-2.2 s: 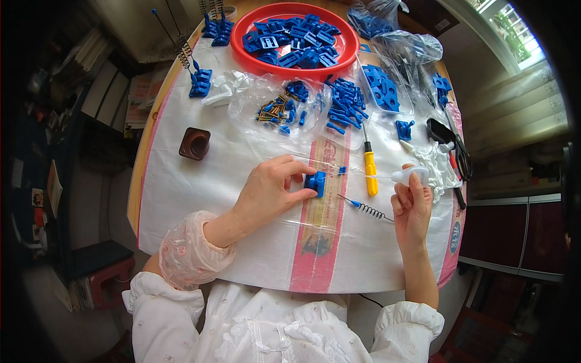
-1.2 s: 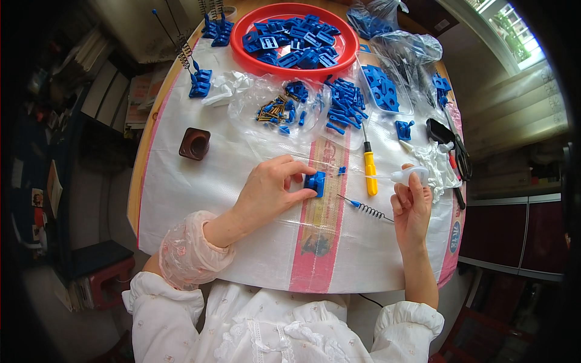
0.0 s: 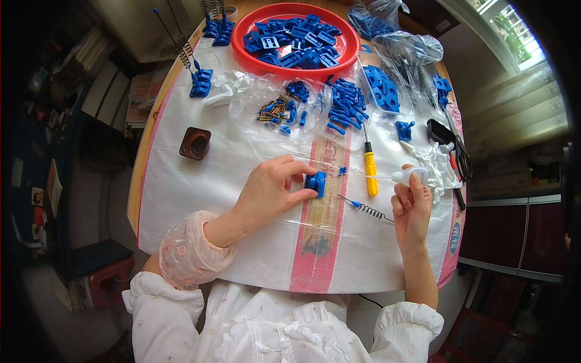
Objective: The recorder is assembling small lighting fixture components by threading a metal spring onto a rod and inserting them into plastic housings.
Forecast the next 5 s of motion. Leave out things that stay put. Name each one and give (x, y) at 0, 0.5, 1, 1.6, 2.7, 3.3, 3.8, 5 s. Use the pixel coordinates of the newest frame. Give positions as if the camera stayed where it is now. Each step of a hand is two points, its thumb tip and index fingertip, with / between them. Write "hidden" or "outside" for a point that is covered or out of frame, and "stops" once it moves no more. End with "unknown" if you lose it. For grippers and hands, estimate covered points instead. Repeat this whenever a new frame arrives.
small white glue bottle: (411, 176) (411, 176) (411, 176) (412, 176) (425, 170) (400, 174) stops
blue-tipped metal rod with spring: (371, 211) (371, 211) (371, 211) (371, 211) (371, 211) (371, 211) (371, 211) (390, 223)
right hand: (415, 174)/(405, 168) (415, 173)/(404, 167) (414, 174)/(404, 167) (417, 173)/(406, 166) (417, 165)/(423, 163) (386, 177)/(397, 166) (404, 188)/(417, 180) (360, 239)/(360, 227)

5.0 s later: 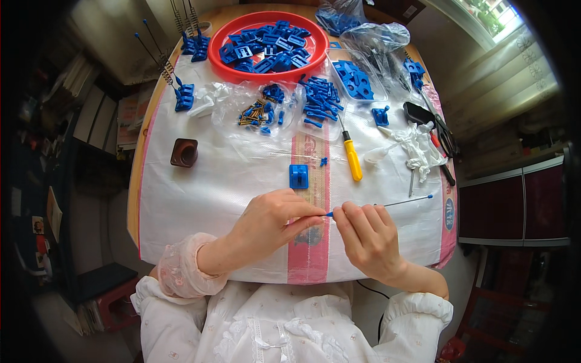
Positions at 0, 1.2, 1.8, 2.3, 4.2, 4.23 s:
blue-tipped metal rod with spring: (378, 206) (376, 166) (346, 157) (344, 156) (327, 154) (327, 154)
left hand: (317, 224)/(320, 212) (305, 186)/(308, 166) (296, 189)/(297, 166) stops
right hand: (348, 222)/(345, 210) (328, 179)/(327, 164) (315, 168)/(316, 159) (314, 167)/(314, 159) (305, 165)/(309, 160) (305, 166)/(309, 160)

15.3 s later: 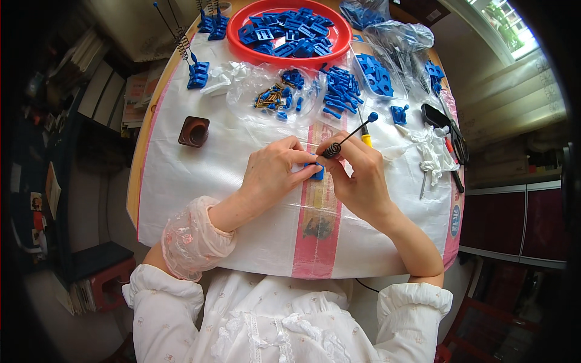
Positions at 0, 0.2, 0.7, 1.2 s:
left hand: (313, 168)/(313, 163) (314, 168)/(313, 163) (313, 170)/(315, 163) (317, 181)/(311, 154)

